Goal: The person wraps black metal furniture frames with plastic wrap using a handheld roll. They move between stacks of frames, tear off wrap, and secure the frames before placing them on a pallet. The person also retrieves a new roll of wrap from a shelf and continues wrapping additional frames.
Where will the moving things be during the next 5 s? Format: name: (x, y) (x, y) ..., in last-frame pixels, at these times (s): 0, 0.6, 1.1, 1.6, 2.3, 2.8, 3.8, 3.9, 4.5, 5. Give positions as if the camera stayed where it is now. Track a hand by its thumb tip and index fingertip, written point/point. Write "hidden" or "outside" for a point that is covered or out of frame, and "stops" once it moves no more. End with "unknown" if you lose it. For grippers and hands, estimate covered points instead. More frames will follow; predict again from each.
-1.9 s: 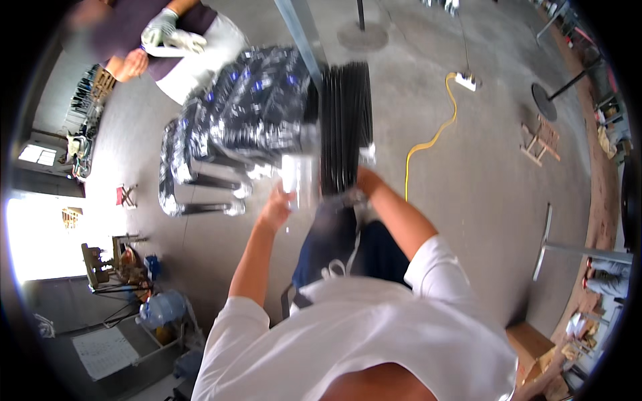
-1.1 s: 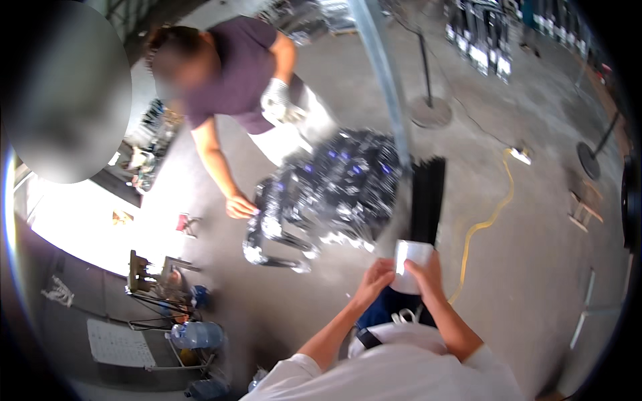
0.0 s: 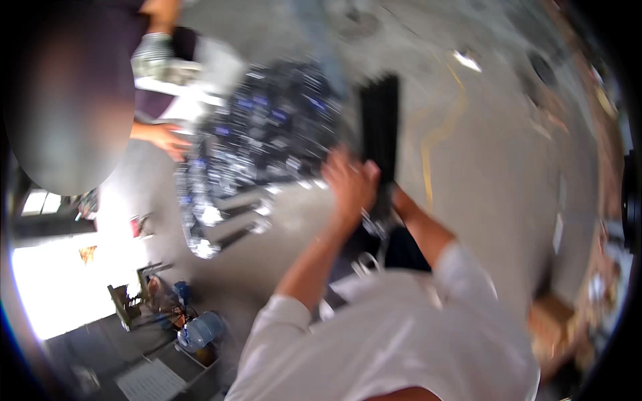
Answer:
roll of clear plastic wrap: (390, 191) (351, 184) (350, 193) (428, 178) (445, 172) (376, 148) (435, 128) (445, 127) (483, 151) (383, 128)
bundle of black metal frames: (379, 145) (378, 153) (389, 149) (396, 136) (408, 145) (408, 145) (432, 97) (444, 97) (443, 139) (423, 131)
left hand: (372, 166)/(359, 162) (356, 189)/(356, 184) (357, 189)/(350, 185) (444, 187)/(409, 169) (385, 131)/(377, 130) (381, 156)/(374, 140) (451, 139)/(418, 128) (459, 142)/(425, 125) (447, 120)/(447, 132) (390, 132)/(384, 137)
right hand: (372, 175)/(359, 172) (382, 174)/(368, 169) (407, 104)/(368, 105) (411, 107)/(380, 103) (448, 161)/(438, 158) (391, 134)/(372, 126) (464, 102)/(443, 110) (474, 119)/(456, 125) (490, 130)/(478, 136) (407, 129)/(395, 128)

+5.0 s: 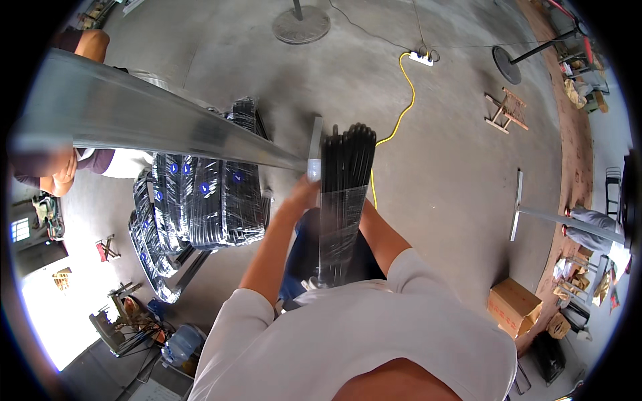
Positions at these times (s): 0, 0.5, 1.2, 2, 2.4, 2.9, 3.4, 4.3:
roll of clear plastic wrap: (314, 170) (310, 170) (408, 184) (309, 153) (350, 122) (407, 164) (375, 152) (316, 134)
left hand: (320, 178)/(316, 178) (312, 177)/(289, 171) (332, 164)/(376, 178) (295, 143)/(307, 149) (336, 134)/(332, 139) (347, 168)/(385, 175) (318, 161)/(340, 172) (299, 108)/(312, 111)
right hand: (338, 174)/(326, 172) (370, 165)/(364, 164) (418, 176)/(405, 171) (377, 156)/(375, 159) (346, 92)/(343, 103) (416, 144)/(402, 144) (345, 156)/(330, 164) (292, 110)/(316, 109)

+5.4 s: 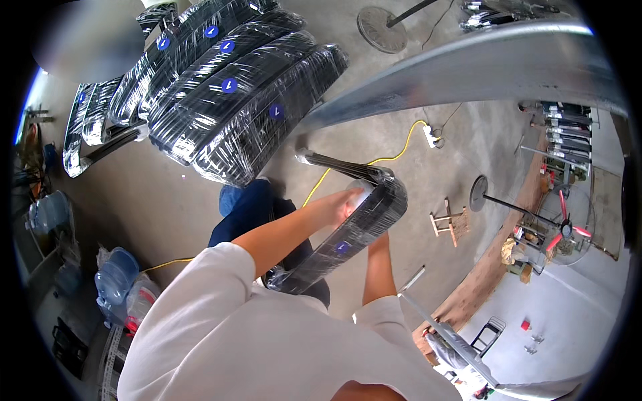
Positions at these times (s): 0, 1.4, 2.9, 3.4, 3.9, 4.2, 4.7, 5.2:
roll of clear plastic wrap: (359, 196) (356, 152) (317, 226) (283, 199) (276, 214) (226, 266) (110, 308) (62, 306)
bundle of black metal frames: (346, 239) (343, 234) (353, 223) (332, 215) (313, 220) (270, 269) (142, 291) (65, 294)
left hand: (359, 184)/(364, 204) (344, 126)/(359, 142) (297, 215)/(319, 219) (259, 188)/(290, 184) (265, 211)/(282, 204) (209, 277)/(237, 253) (96, 315)/(118, 289) (56, 313)/(62, 295)
right hand: (366, 201)/(360, 193) (377, 145)/(368, 151) (369, 166)/(375, 165) (365, 197)/(339, 182) (343, 199)/(321, 183) (308, 251)/(283, 228) (162, 276)/(146, 263) (59, 265)/(59, 273)

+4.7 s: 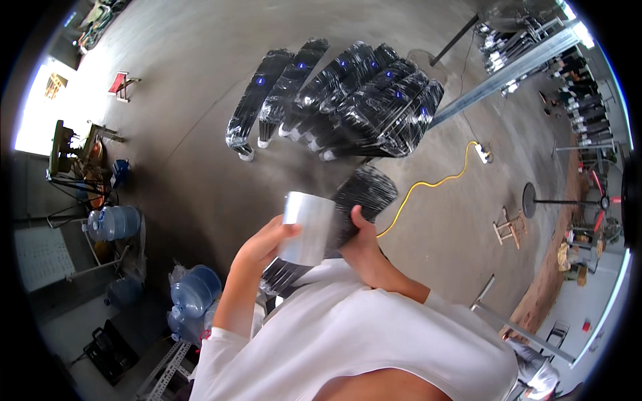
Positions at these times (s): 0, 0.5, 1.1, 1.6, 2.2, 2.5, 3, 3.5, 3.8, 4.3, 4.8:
roll of clear plastic wrap: (307, 229) (187, 256) (138, 177) (171, 104) (178, 126) (202, 135) (260, 166) (353, 165) (424, 205) (435, 204) (380, 148)
bundle of black metal frames: (343, 216) (214, 233) (164, 165) (201, 104) (223, 99) (230, 100) stops
left hand: (300, 225)/(312, 218) (175, 260)/(188, 247) (124, 176)/(140, 179) (163, 97)/(178, 105) (167, 122)/(183, 124) (190, 136)/(207, 131) (234, 167)/(254, 165) (347, 151)/(356, 158) (437, 184)/(438, 198) (442, 190)/(434, 197) (366, 137)/(364, 142)
right hand: (360, 204)/(336, 203) (212, 204)/(201, 217) (159, 140)/(153, 148) (200, 88)/(195, 97) (228, 71)/(222, 76) (221, 91)/(231, 93) (180, 148)/(157, 127) unknown

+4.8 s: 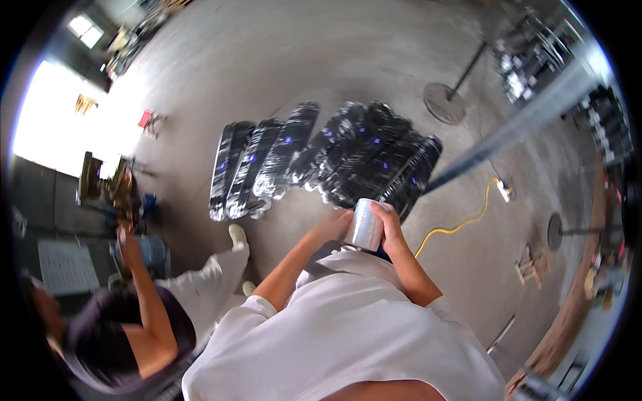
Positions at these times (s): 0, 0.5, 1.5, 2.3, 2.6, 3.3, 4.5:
roll of clear plastic wrap: (365, 225) (367, 132) (237, 292) outside outside outside hidden
left hand: (351, 214)/(353, 216) (287, 217)/(293, 215) (215, 304)/(223, 289) outside outside outside outside
right hand: (371, 205)/(372, 202) (362, 140)/(380, 112) (227, 292)/(219, 269) outside outside outside outside

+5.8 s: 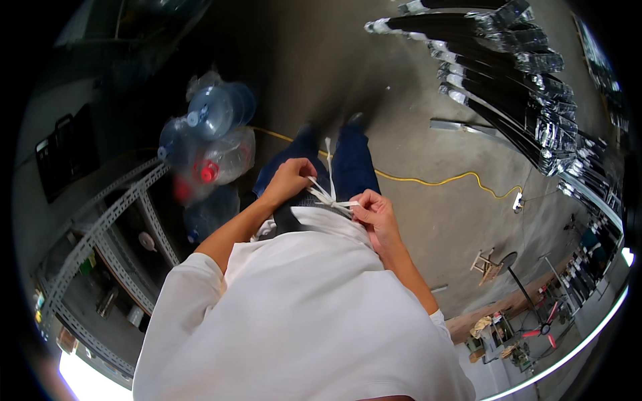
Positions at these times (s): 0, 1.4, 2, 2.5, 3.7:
bundle of black metal frames: hidden (505, 23) (506, 17) (490, 14) (491, 14)
left hand: (311, 182)/(311, 177) (348, 14)/(351, 13) (462, 3)/(462, 4) (479, 6)/(471, 4) (504, 10)/(504, 19)
right hand: (353, 205)/(362, 209) (415, 38)/(415, 38) (500, 29)/(506, 23) (488, 19)/(493, 19) (493, 8)/(510, 18)

